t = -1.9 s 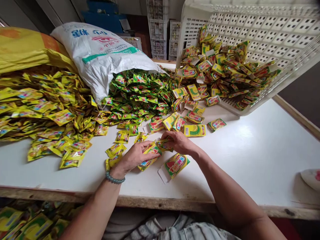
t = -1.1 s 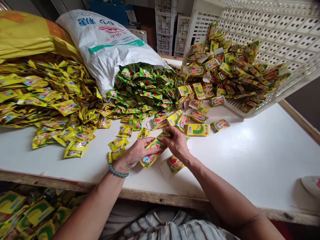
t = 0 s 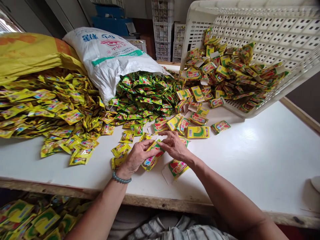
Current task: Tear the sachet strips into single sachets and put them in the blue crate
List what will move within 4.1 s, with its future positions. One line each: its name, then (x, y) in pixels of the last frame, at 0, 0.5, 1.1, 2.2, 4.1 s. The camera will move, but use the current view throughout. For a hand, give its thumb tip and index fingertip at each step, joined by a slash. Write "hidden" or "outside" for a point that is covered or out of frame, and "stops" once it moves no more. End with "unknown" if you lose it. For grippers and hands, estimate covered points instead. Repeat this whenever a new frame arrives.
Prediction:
yellow-green candy box: (153, 155) (150, 148) (148, 153) (152, 155) hidden
yellow-green candy box: (178, 167) (178, 167) (178, 167) (178, 167) (165, 175)
left hand: (161, 150)/(161, 142) (153, 141)/(145, 130) (152, 141)/(146, 135) (156, 144)/(156, 139) unknown
right hand: (157, 141)/(158, 145) (156, 139)/(156, 137) (155, 141)/(153, 143) (158, 143)/(156, 145) (162, 176)/(153, 163)

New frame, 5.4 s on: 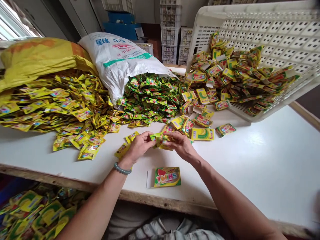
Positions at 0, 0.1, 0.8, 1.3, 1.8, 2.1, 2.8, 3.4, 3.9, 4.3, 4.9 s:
yellow-green candy box: (167, 177) (167, 177) (167, 177) (146, 137) (154, 148) (155, 147) (160, 154) (159, 155) (155, 149) (157, 149) (158, 153)
bunch of small sachets: (160, 139) (162, 148) (174, 137) (185, 129) (172, 137) (174, 140) (170, 143) hidden hidden hidden hidden
left hand: (158, 142)/(157, 137) (159, 148)/(162, 143) (170, 163)/(162, 145) (150, 131)/(146, 129) (155, 148)/(156, 142) (160, 147)/(160, 142) (168, 150)/(167, 146) (166, 150)/(164, 145) (158, 141)/(150, 133) (160, 143)/(154, 136) (161, 146)/(159, 139)
right hand: (164, 144)/(164, 137) (163, 149)/(163, 136) (169, 137)/(171, 135) (180, 128)/(182, 126) (169, 135)/(171, 132) (169, 139)/(170, 137) (167, 142)/(164, 141) (164, 142)/(164, 133) (163, 138)/(163, 136) (162, 140)/(161, 138) (162, 140)/(164, 144)

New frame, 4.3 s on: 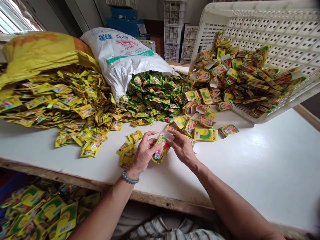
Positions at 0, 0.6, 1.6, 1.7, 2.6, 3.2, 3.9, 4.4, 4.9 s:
yellow-green candy box: hidden (170, 131) (170, 131) (170, 131) (170, 131) (170, 131) (168, 130) (153, 155) (153, 155)
right hand: (166, 139)/(164, 137) (166, 140)/(166, 144) (164, 141)/(161, 142) (164, 142)/(162, 141) (166, 143)/(162, 141) (165, 143)/(160, 147) (164, 137)/(164, 130) (162, 123)/(158, 122) (167, 117)/(165, 119)

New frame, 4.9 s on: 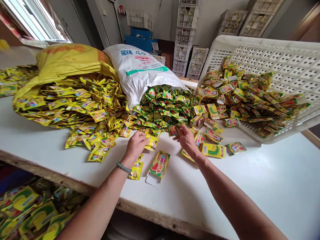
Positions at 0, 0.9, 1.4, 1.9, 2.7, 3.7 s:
yellow-green candy box: (159, 165) (159, 165) (160, 163) (154, 165) (167, 161) (167, 161)
bunch of small sachets: (174, 131) (171, 155) hidden hidden (181, 148) hidden
left hand: (153, 137)/(147, 135) (173, 155)/(163, 145) (156, 170)/(165, 161) (156, 169)/(155, 162) (173, 156)/(171, 153) (175, 157)/(173, 151)
right hand: (176, 129)/(175, 130) (172, 153)/(171, 148) unknown

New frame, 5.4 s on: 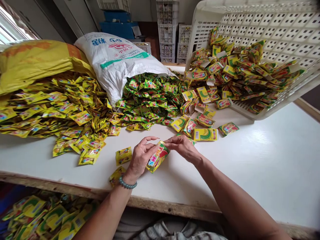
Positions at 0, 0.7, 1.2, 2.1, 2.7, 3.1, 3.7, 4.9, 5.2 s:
yellow-green candy box: (158, 157) (140, 164) hidden hidden hidden hidden hidden hidden hidden
yellow-green candy box: hidden (183, 143) hidden hidden (186, 141) (179, 145) (171, 146) (171, 155) (172, 152)
bunch of small sachets: hidden hidden hidden (173, 154) (194, 140) (190, 140) (186, 141) (181, 143) (183, 138)
left hand: (161, 146)/(156, 139) (144, 151)/(141, 141) (109, 156)/(101, 155) (176, 148)/(175, 144) (186, 145)/(181, 132) (181, 153)/(178, 142) (176, 154)/(169, 142) (180, 150)/(175, 144) (177, 149)/(173, 142)
right hand: (164, 144)/(162, 146) (149, 153)/(144, 152) (164, 130)/(160, 128) (177, 150)/(176, 149) (194, 137)/(196, 138) unknown

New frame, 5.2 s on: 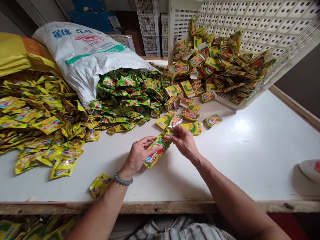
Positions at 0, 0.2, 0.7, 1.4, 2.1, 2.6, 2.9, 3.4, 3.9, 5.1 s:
yellow-green candy box: (155, 152) (155, 152) (153, 152) (150, 150) (150, 151) (154, 154) (152, 154) (146, 160) hidden hidden
yellow-green candy box: (165, 120) (165, 120) (165, 120) (165, 120) (165, 120) (165, 120) (165, 120) (165, 120) (160, 121) (127, 167)
left hand: (161, 147)/(158, 140) (160, 146)/(158, 139) (159, 145)/(156, 139) (156, 141)/(151, 135) (154, 140)/(146, 135) (157, 144)/(150, 137) (154, 143)/(150, 137) (154, 144)/(149, 136) (77, 191)/(73, 185) (161, 148)/(155, 148)
right hand: (164, 136)/(170, 134) (163, 136)/(173, 136) (164, 138)/(170, 139) (155, 142)/(156, 141) (156, 142)/(156, 137) (159, 141)/(157, 142) (161, 144)/(155, 144) (150, 150)/(147, 146) (154, 126)/(160, 123) (159, 143)/(160, 143)

